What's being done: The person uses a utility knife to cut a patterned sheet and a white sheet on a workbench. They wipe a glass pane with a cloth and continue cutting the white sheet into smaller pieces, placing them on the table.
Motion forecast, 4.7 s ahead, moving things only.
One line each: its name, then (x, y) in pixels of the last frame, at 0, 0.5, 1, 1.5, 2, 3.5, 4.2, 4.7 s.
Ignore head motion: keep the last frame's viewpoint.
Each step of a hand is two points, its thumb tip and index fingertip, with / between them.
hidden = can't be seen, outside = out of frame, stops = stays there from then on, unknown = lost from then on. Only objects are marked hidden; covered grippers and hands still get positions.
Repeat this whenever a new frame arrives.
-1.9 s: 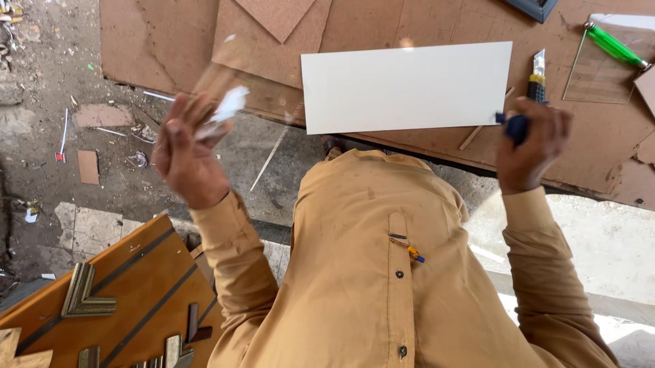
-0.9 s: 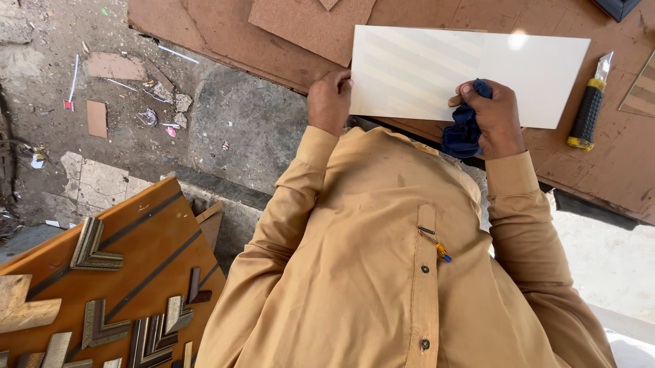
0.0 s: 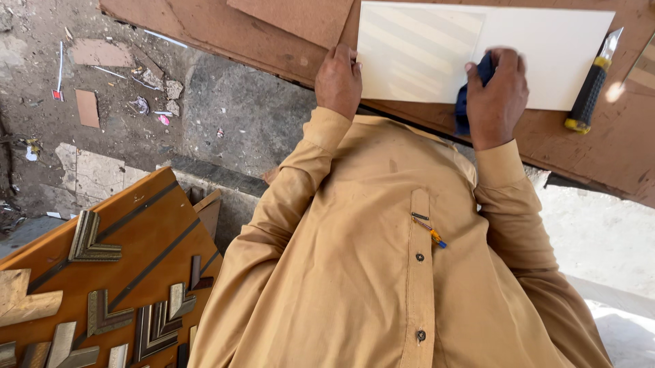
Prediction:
clear glass pane: (420, 53) (415, 54) (416, 55) (416, 55) (415, 59) (432, 38) (445, 24) (455, 15)
white sheet: (481, 55) (479, 58) (478, 60) (479, 61) (478, 65) (495, 54) (508, 46) (525, 38)
dark blue cloth: (472, 94) (462, 100) (462, 102) (464, 101) (463, 101) (478, 79) (497, 84) hidden
left hand: (357, 65)/(351, 58) (357, 65)/(351, 59) (360, 65)/(352, 59) (359, 64)/(352, 60) (359, 64)/(352, 60) (380, 24)/(377, 11) (448, 36)/outside (447, 30)/(494, 4)
right hand: (470, 70)/(485, 62) (444, 102)/(452, 69) (443, 103)/(452, 76) (447, 101)/(453, 77) (449, 100)/(453, 78) (468, 79)/(474, 54) (484, 95)/(488, 56) (638, 107)/outside

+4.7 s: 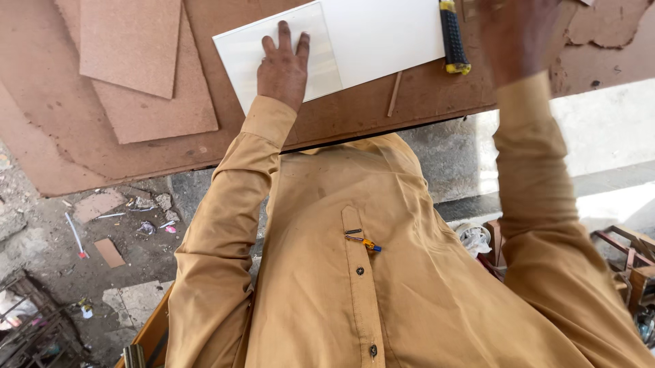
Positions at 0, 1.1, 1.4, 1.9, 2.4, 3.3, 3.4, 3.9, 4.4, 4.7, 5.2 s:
clear glass pane: (278, 57) (276, 62) (275, 64) (281, 66) (277, 64) (284, 69) (283, 67) (282, 63) (273, 77) stops
white sheet: (333, 46) (330, 48) (329, 52) (334, 59) (331, 56) (336, 62) (335, 59) (333, 49) (322, 73) (317, 68) (318, 68)
yellow and black utility knife: (451, 31) (334, 33) (335, 37) (352, 101) (354, 61) (345, 73) (352, 101) (402, 15) (268, 33) (248, 38) (241, 45)
left hand: (281, 70)/(301, 32) (293, 73)/(303, 25) (290, 77)/(304, 25) (296, 82)/(293, 40) (293, 82)/(296, 32) (286, 83)/(294, 52) (288, 82)/(293, 49) (297, 77)/(306, 24) (291, 85)/(280, 47) stops
right hand: (479, 33)/(511, 1) (331, 58)/(340, 30) (329, 56)/(337, 29) (344, 121)/(352, 96) (343, 78)/(355, 43) (341, 97)/(342, 60) (348, 123)/(349, 85) (392, 18)/outside (272, 37)/(244, 15) (249, 35)/(221, 22) (244, 37)/(220, 28)

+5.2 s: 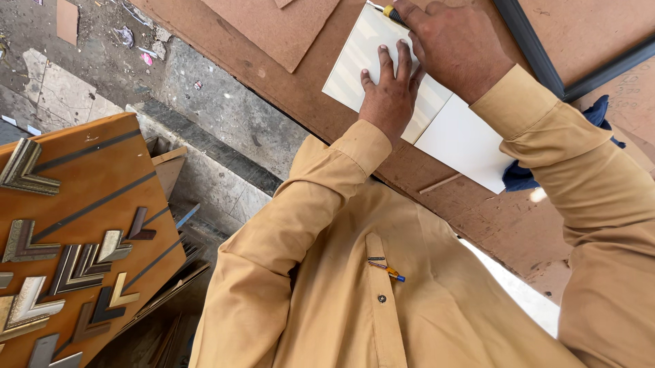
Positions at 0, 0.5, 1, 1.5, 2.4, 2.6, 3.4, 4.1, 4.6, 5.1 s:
clear glass pane: (389, 74) (395, 79) (393, 76) (378, 68) (378, 68) (376, 69) (391, 76) (396, 67) (377, 68) (387, 67)
white sheet: (434, 112) (438, 107) (438, 104) (426, 101) (428, 101) (425, 102) (391, 76) (396, 67) (377, 68) (387, 67)
yellow and black utility knife: (395, 14) (474, 69) (507, 61) (386, 14) (380, 14) (382, 19) (552, 100) (354, 120) (343, 108) (347, 112)
left hand: (403, 98)/(423, 58) (399, 96)/(426, 58) (391, 106)/(419, 59) (393, 92)/(409, 48) (390, 96)/(410, 55) (393, 91)/(412, 52) (391, 94)/(420, 52) (409, 78)/(425, 37) (352, 102)/(407, 36) (354, 102)/(403, 62)
right hand: (413, 33)/(404, 4) (489, 89)/(483, 58) (513, 90)/(523, 44) (399, 32)/outside (399, 29)/(389, 10) (408, 31)/(396, 16) (554, 124)/(572, 86) (371, 154)/(369, 134) (357, 143)/(355, 123) (356, 143)/(358, 125)

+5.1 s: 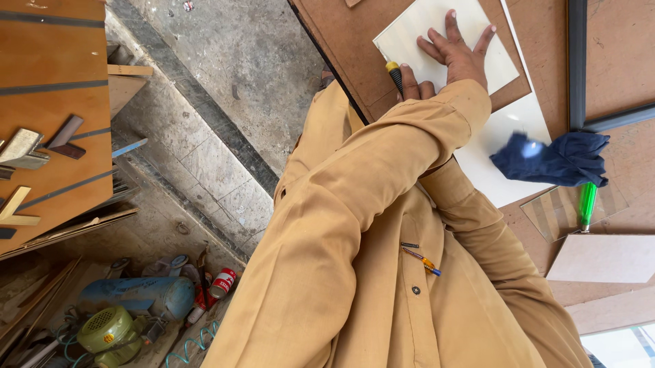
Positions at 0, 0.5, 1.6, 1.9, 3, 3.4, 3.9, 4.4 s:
clear glass pane: (445, 47) (446, 56) (460, 48) (471, 52) (463, 77) (465, 70) (455, 68) (455, 69)
white sheet: (445, 47) (446, 56) (460, 48) (471, 52) (463, 77) (465, 70) (455, 68) (455, 69)
yellow and black utility knife: (395, 74) (467, 163) (522, 47) (554, 47) (610, 82) (500, 104) (496, 89) (484, 87)
left hand: (402, 68)/(456, 51) (445, 65)/(491, 20) (427, 111)/(421, 95) (434, 124)/(426, 93) (453, 31)/outside (427, 57)/(437, 16) (414, 60)/(417, 28) (411, 62)/(418, 29)
right hand: (388, 110)/(401, 92) (454, 155)/(461, 157) (503, 72)/(540, 49) (524, 76)/(546, 73) (567, 88)/(621, 76) (472, 102)/(491, 105) (468, 95)/(509, 80) (464, 95)/(502, 76)

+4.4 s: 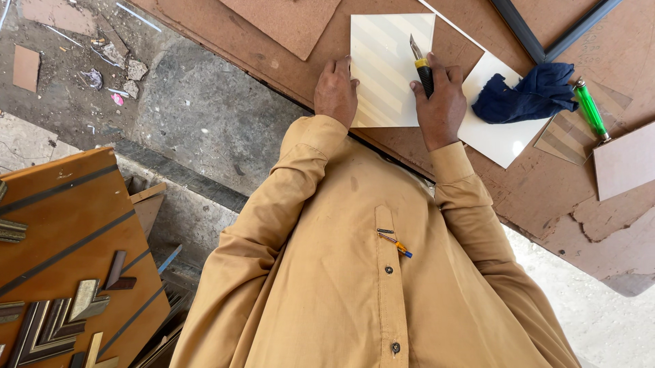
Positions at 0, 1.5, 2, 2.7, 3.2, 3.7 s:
clear glass pane: (392, 71) (420, 80) (419, 83) (427, 77) (433, 73) (427, 80)
white sheet: (392, 71) (420, 80) (419, 83) (427, 77) (433, 73) (427, 80)
dark blue cloth: (525, 95) (525, 95) (525, 95) (405, 11) outside (337, 67)
yellow and black utility knife: (423, 71) (448, 83) (449, 84) (455, 83) (460, 79) (481, 86)
left hand: (356, 83)/(347, 58) (381, 82)/(381, 58) (381, 82)/(382, 59) (415, 38)/(416, 18) (411, 62)/(430, 22) (408, 86)/(453, 59)
right hand: (411, 85)/(431, 55) (437, 98)/(463, 75) (436, 97)/(461, 76) (445, 97)/(472, 72) (449, 96)/(477, 71) (469, 96)/(498, 73)

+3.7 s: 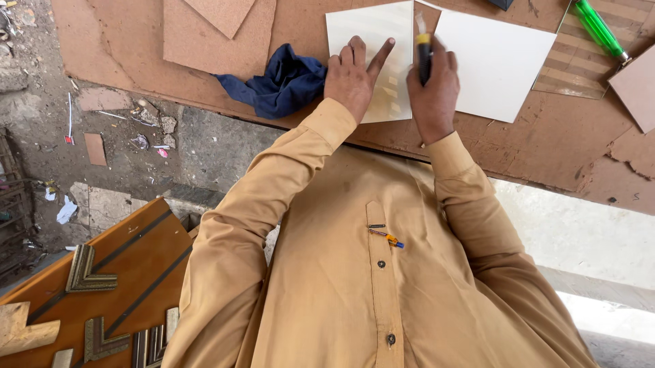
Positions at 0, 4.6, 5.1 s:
yellow and black utility knife: (424, 51) (416, 150) (426, 105)
right hand: (416, 65)/(436, 32) (423, 160)/(430, 133) (427, 117)/(438, 96)

